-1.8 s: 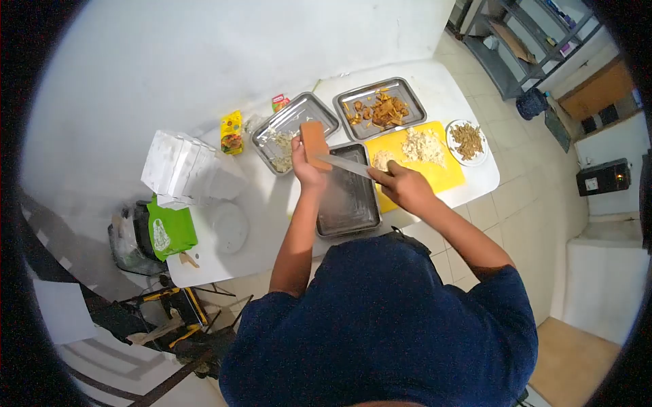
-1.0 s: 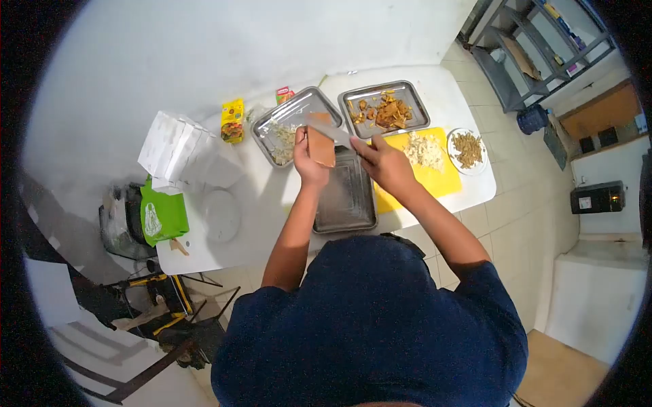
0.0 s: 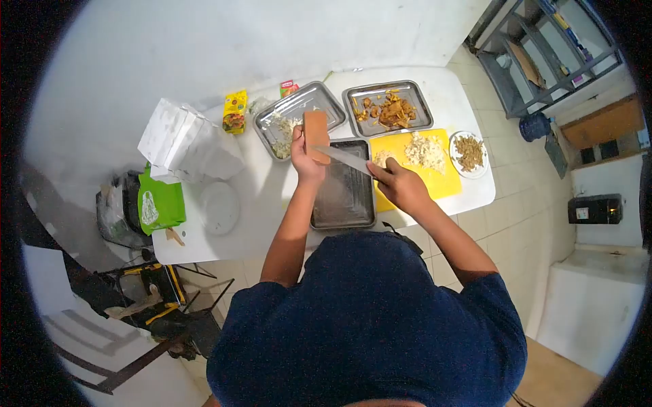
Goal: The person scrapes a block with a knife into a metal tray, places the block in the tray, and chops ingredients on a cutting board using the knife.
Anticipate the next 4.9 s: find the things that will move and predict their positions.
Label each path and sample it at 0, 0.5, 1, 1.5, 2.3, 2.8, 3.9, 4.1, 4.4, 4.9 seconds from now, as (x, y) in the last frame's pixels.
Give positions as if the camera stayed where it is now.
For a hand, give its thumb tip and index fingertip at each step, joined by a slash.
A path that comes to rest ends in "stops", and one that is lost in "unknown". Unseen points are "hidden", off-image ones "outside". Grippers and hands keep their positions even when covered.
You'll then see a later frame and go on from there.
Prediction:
orange rectangular block: (317, 136) (308, 141) (311, 138) (322, 170) (327, 180) (325, 173) (329, 166) stops
kitchen knife with black handle: (359, 164) (365, 172) (390, 164) (379, 178) (357, 175) (343, 184) (358, 167) (364, 174) (350, 175) (361, 171)
left hand: (302, 138)/(309, 128) (293, 139)/(300, 127) (288, 139)/(308, 127) (295, 161)/(312, 154) (313, 170)/(323, 166) (313, 158)/(324, 157) (316, 148)/(328, 144) stops
right hand: (381, 185)/(369, 165) (386, 194)/(381, 171) (388, 172)/(396, 170) (389, 168)/(385, 191) (368, 166)/(374, 175) (354, 171)/(363, 179) (369, 159)/(376, 168) (377, 165)/(385, 174) (368, 164)/(376, 173) (373, 163)/(382, 171)

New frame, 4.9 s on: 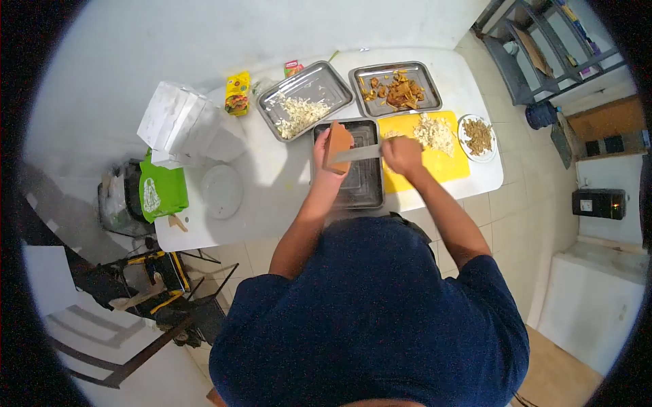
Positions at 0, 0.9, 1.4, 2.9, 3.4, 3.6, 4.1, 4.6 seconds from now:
orange rectangular block: (339, 149) (329, 148) (331, 147) (323, 144) (318, 142) (326, 137) (320, 143) (324, 145)
kitchen knife with black handle: (371, 152) (389, 146) (373, 146) (386, 150) (378, 142) (356, 148) (371, 151) (382, 150)
left hand: (326, 131)/(337, 126) (315, 129)/(324, 121) (317, 130)/(326, 119) (306, 127)/(314, 118) (303, 125)/(312, 118) (308, 121)/(317, 113) (305, 125)/(313, 118) (307, 129)/(316, 119)
right hand: (384, 143)/(392, 152) (402, 138)/(408, 147) (389, 139)/(394, 150) (398, 141)/(404, 152) (391, 134)/(398, 146) (371, 140)/(380, 149) (386, 139)/(395, 148) (394, 141)/(404, 151)

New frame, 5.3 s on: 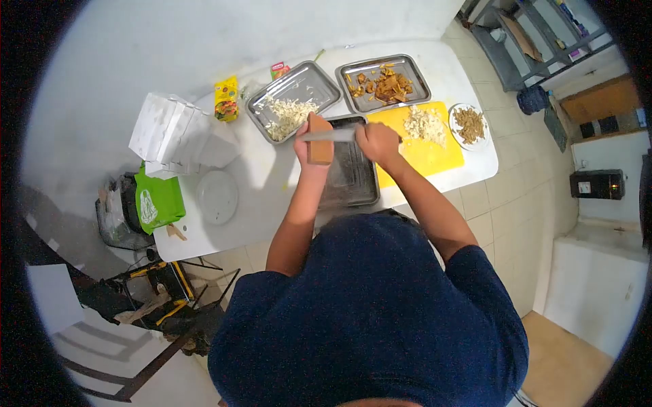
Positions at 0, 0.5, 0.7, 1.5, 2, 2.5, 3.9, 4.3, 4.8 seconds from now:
orange rectangular block: (320, 140) (317, 138) (315, 141) (314, 144) (313, 151) (329, 161) (329, 158) (331, 164) (320, 166)
kitchen knife with black handle: (346, 135) (358, 147) (377, 136) (374, 130) (390, 148) (375, 165) (379, 168) (376, 162) (351, 169)
left hand: (303, 123)/(311, 113) (302, 122)/(310, 114) (299, 126)/(307, 118) (298, 128)/(306, 120) (301, 139)/(310, 134) (331, 167)/(324, 149) (337, 165)/(320, 152) (333, 162)/(329, 156) (323, 167)/(313, 162)
right hand: (359, 128)/(369, 138) (369, 138)/(379, 147) (389, 132)/(396, 143) (385, 120)/(394, 130) (393, 143)/(399, 170) (378, 176)/(386, 186) (389, 185)/(390, 175) (386, 180)/(387, 172) (360, 183)/(362, 178)

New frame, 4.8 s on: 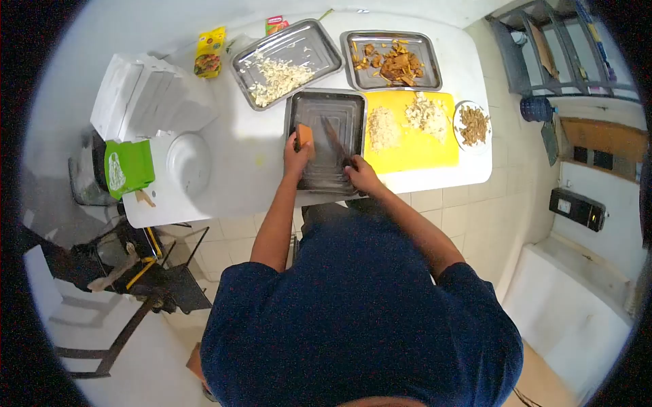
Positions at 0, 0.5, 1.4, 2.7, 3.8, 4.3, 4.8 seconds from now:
orange rectangular block: (305, 139) (301, 146) (303, 148) (303, 146) (301, 147) (302, 152) hidden
kitchen knife with black handle: (339, 150) (320, 152) (318, 147) (315, 147) (317, 142) (317, 141) (336, 147)
left hand: (308, 142)/(298, 134) (300, 149)/(287, 138) (299, 149)/(289, 138) (298, 148)/(289, 137) (300, 148)/(290, 137) (301, 158)/(293, 155) (330, 145)/(327, 154)
right hand: (347, 167)/(350, 161) (321, 162)/(330, 150) (320, 160)/(327, 151) (320, 165)/(324, 151) (320, 161)/(325, 147) (318, 162)/(325, 153) (338, 170)/(345, 161)

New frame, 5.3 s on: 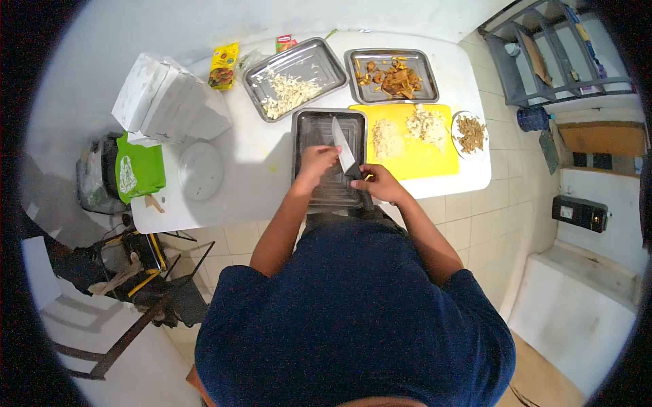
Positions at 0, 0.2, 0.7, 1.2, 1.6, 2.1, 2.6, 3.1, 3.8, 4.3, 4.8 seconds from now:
kitchen knife with black handle: (348, 163) (349, 168) (351, 178) (361, 171) (358, 167) (339, 161) (342, 160) (337, 157) (316, 153) (323, 166) (345, 167)
left hand: (340, 147)/(339, 153) (337, 147)/(336, 152) (326, 144)/(326, 149) (318, 140)/(316, 133) (316, 141)/(316, 136) (302, 148)/(300, 134) (287, 154)/(286, 139) (315, 168)/(328, 142) (298, 174)/(286, 152) (318, 180)/(322, 162) (299, 152)/(297, 133)
right hand: (352, 185)/(355, 173) (354, 189)/(359, 176) (363, 200)/(364, 189) (371, 193)/(370, 185) (365, 187)/(363, 181) (343, 180)/(349, 169) (352, 175)/(353, 166) (346, 168)/(348, 165) (319, 170)/(324, 160) (332, 171)/(331, 172) (357, 173)/(357, 175)

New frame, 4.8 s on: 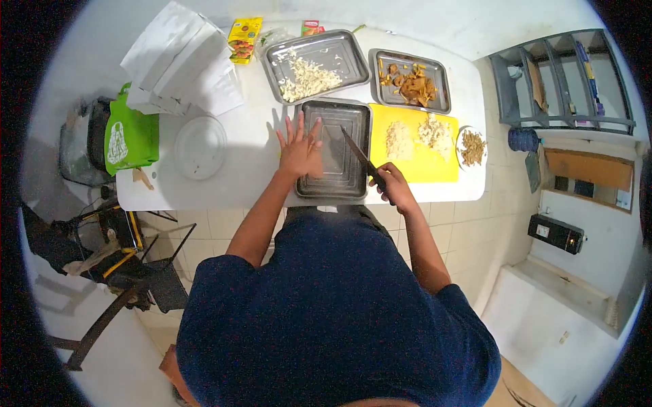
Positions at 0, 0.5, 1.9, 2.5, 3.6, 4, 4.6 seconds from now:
kitchen knife with black handle: (367, 165) (350, 155) (357, 175) (360, 180) (427, 145) (472, 127) (469, 125)
right hand: (378, 173)/(377, 175) (356, 170)/(368, 155) (362, 168)/(364, 167) (357, 169)/(362, 165) (417, 161)/(418, 161) (468, 140)/(470, 138) (467, 135)/(469, 136)

